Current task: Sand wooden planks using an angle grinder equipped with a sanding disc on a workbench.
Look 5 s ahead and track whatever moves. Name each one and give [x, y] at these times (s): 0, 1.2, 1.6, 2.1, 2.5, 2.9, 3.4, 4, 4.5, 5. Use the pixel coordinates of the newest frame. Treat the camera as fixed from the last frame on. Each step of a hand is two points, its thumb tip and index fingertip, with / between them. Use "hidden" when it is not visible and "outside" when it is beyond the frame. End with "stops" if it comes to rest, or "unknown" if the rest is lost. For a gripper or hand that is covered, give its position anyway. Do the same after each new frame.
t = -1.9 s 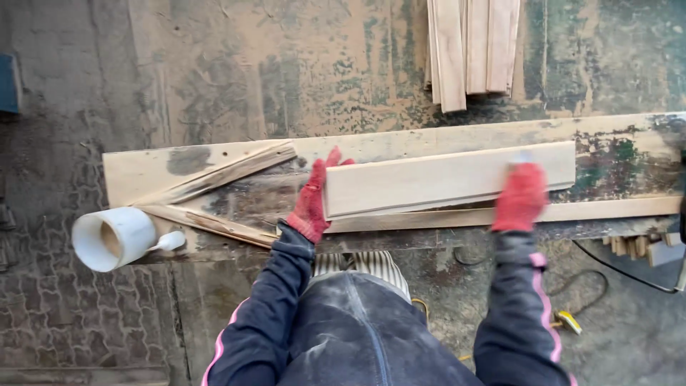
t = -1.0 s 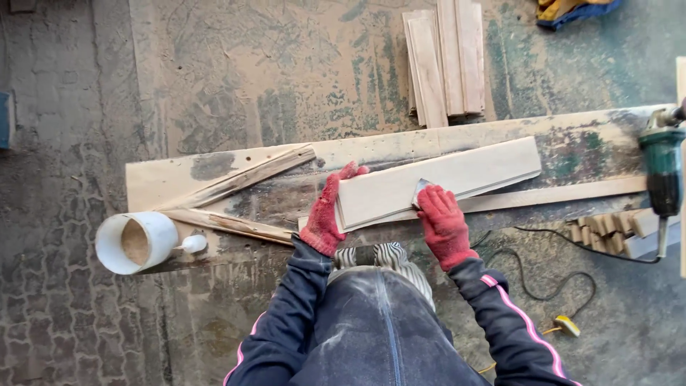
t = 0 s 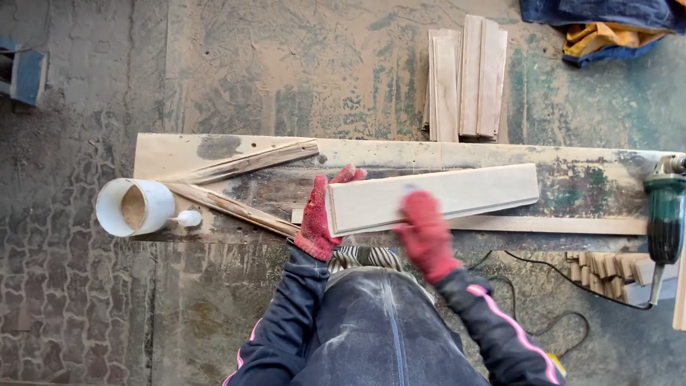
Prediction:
short grooved wooden plank: [433, 197] [439, 192] [442, 186] [441, 186] [434, 191] [440, 192] [443, 189] [431, 192] [425, 199] [426, 201]
small piece of sandpaper: [413, 193] hidden [347, 200] hidden hidden hidden hidden hidden [494, 184] [532, 183]
left hand: [316, 177]/[346, 168] [321, 174]/[346, 166] [328, 163]/[350, 155] [325, 164]/[348, 159] [368, 204]/[354, 184] [362, 212]/[356, 192] [370, 211]/[364, 186] [358, 211]/[352, 187] [357, 219]/[348, 196] [359, 222]/[351, 201]
right hand: [387, 231]/[397, 198] [383, 205]/[397, 171] [342, 257]/[348, 202] [357, 244]/[363, 194] [393, 218]/[403, 180] [483, 178]/[498, 162] [495, 173]/[512, 159] [504, 185]/[516, 174] [493, 195]/[493, 180] [523, 184]/[527, 181]

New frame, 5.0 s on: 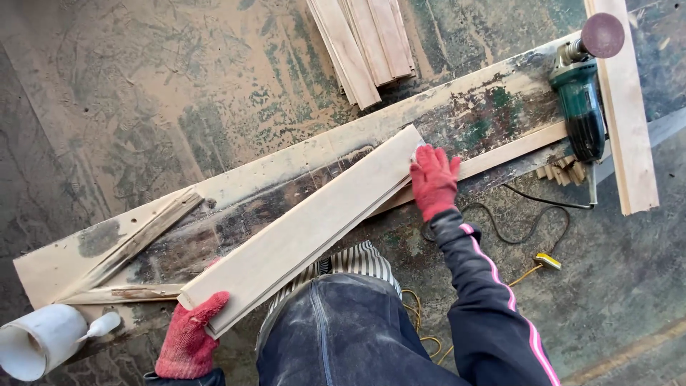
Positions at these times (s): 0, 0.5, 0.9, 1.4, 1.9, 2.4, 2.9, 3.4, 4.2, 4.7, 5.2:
short grooved wooden plank: [305, 228] [306, 235] [305, 230] [307, 225] [300, 224] [291, 225] [298, 229] [298, 238] [306, 240] [306, 242] [308, 247]
small piece of sandpaper: [416, 159] [365, 200] [322, 203] [294, 218] [241, 255] [272, 241] [303, 227] [379, 161] [395, 134] [373, 162] [393, 143]
left hand: [221, 299]/[217, 271] [222, 309]/[216, 278] [219, 307]/[215, 275] [222, 295]/[213, 264] [223, 278]/[210, 259] [211, 283]/[201, 268] [214, 302]/[210, 267] [217, 316]/[212, 284] [229, 324]/[223, 293] [227, 327]/[218, 294] [230, 332]/[217, 297]
right hand: [404, 165]/[411, 156] [367, 217]/[363, 189] [331, 235]/[329, 195] [316, 253]/[306, 208] [263, 301]/[248, 241] [283, 271]/[279, 230] [303, 255]/[306, 218] [373, 179]/[382, 151] [384, 151]/[392, 132] [372, 181]/[380, 154] [378, 166]/[385, 145]

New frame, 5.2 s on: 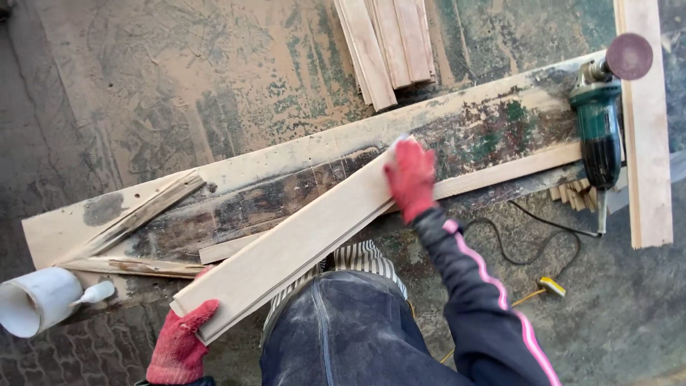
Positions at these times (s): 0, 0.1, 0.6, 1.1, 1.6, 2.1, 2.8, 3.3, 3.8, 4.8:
short grooved wooden plank: [303, 238] [305, 238] [317, 252] [323, 257] [327, 264] [324, 263] [322, 253] [318, 257] [320, 250] [322, 248]
small piece of sandpaper: [401, 145] [340, 182] [399, 196] [412, 198] [453, 178] [428, 203] [426, 196] [421, 197] [425, 179] [403, 154]
left hand: [215, 309]/[209, 274] [215, 308]/[209, 273] [222, 324]/[212, 287] [223, 333]/[213, 296] [221, 338]/[212, 304] [218, 336]/[209, 300] [220, 332]/[212, 298] stops
right hand: [382, 166]/[393, 146] [339, 218]/[336, 192] [390, 208]/[389, 185] [387, 218]/[386, 194] [414, 185]/[414, 179] [394, 214]/[399, 196] [404, 211]/[405, 183] [393, 208]/[393, 194] [404, 189]/[397, 185] [386, 175]/[386, 156]

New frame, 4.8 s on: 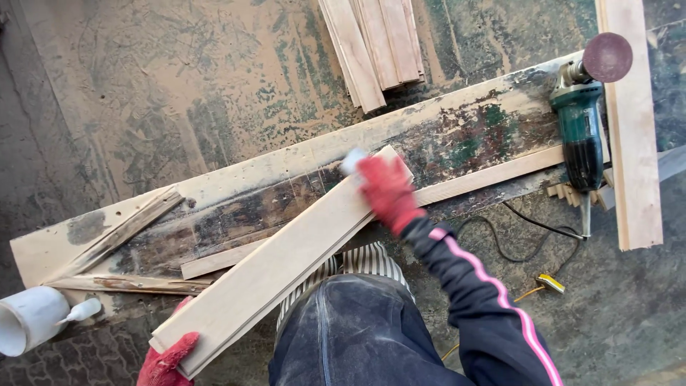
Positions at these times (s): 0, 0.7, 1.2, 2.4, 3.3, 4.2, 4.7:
short grooved wooden plank: [284, 259] [319, 265] [341, 269] outside outside hidden hidden
small piece of sandpaper: [355, 163] [476, 195] stops
short grooved wooden plank: [632, 122] [632, 122] [632, 122] [632, 122] [632, 122] [615, 114] [605, 108]
right hand: [363, 179]/[361, 160] [401, 241]/[417, 222] [348, 377]/[345, 341] [669, 262]/[663, 253] [679, 172]/[665, 175] unknown

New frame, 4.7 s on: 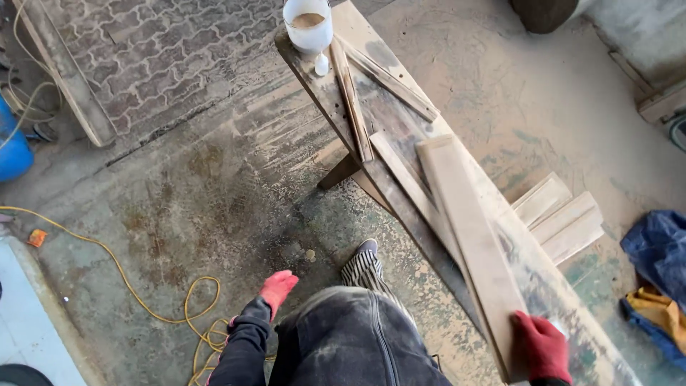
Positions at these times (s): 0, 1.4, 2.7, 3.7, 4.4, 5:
short grooved wooden plank: [480, 257] [487, 136] [479, 129] stops
green angle grinder with sanding disc: hidden hidden outside [511, 187] [521, 155] [494, 112]
left hand: [295, 278]/[290, 272] [473, 108]/[477, 79] [579, 269]/[589, 246] [496, 271]/[503, 237] [503, 244]/[523, 227] [494, 189]/[494, 182]
right hand: [522, 317]/[522, 325] [568, 228]/[567, 248] outside [475, 224]/[559, 226] [501, 238]/[553, 238] [440, 181]/[466, 184]

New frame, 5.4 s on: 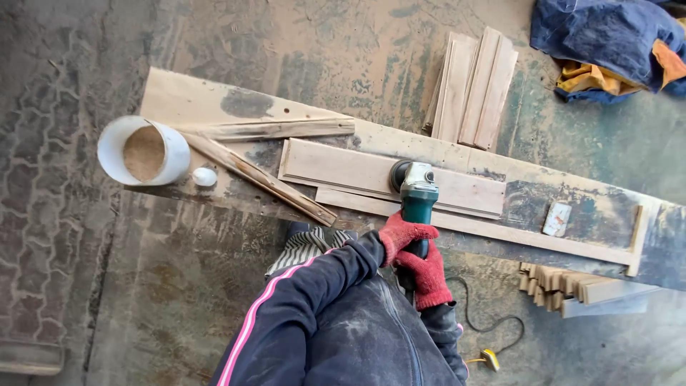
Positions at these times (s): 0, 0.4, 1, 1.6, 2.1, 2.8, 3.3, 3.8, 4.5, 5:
green angle grinder with sanding disc: [417, 208] [429, 203] [402, 203] [372, 205] [419, 211] [353, 201] [357, 207] [373, 205] [394, 212] [373, 212]
left hand: [437, 233]/[421, 219] [448, 228]/[431, 214] [424, 225]/[409, 210] [392, 235]/[381, 221] [436, 241]/[425, 226] [377, 225]/[368, 213] [378, 234]/[369, 219] [385, 236]/[379, 222] [402, 244]/[398, 230] [384, 227]/[385, 227]
right hand: [393, 258]/[409, 248] [405, 250]/[419, 241] [389, 253]/[400, 242] [364, 257]/[371, 244] [405, 259]/[413, 249] [347, 255]/[353, 240] [350, 260]/[355, 249] [360, 256]/[366, 242] [374, 260]/[382, 244] [364, 263]/[369, 248]

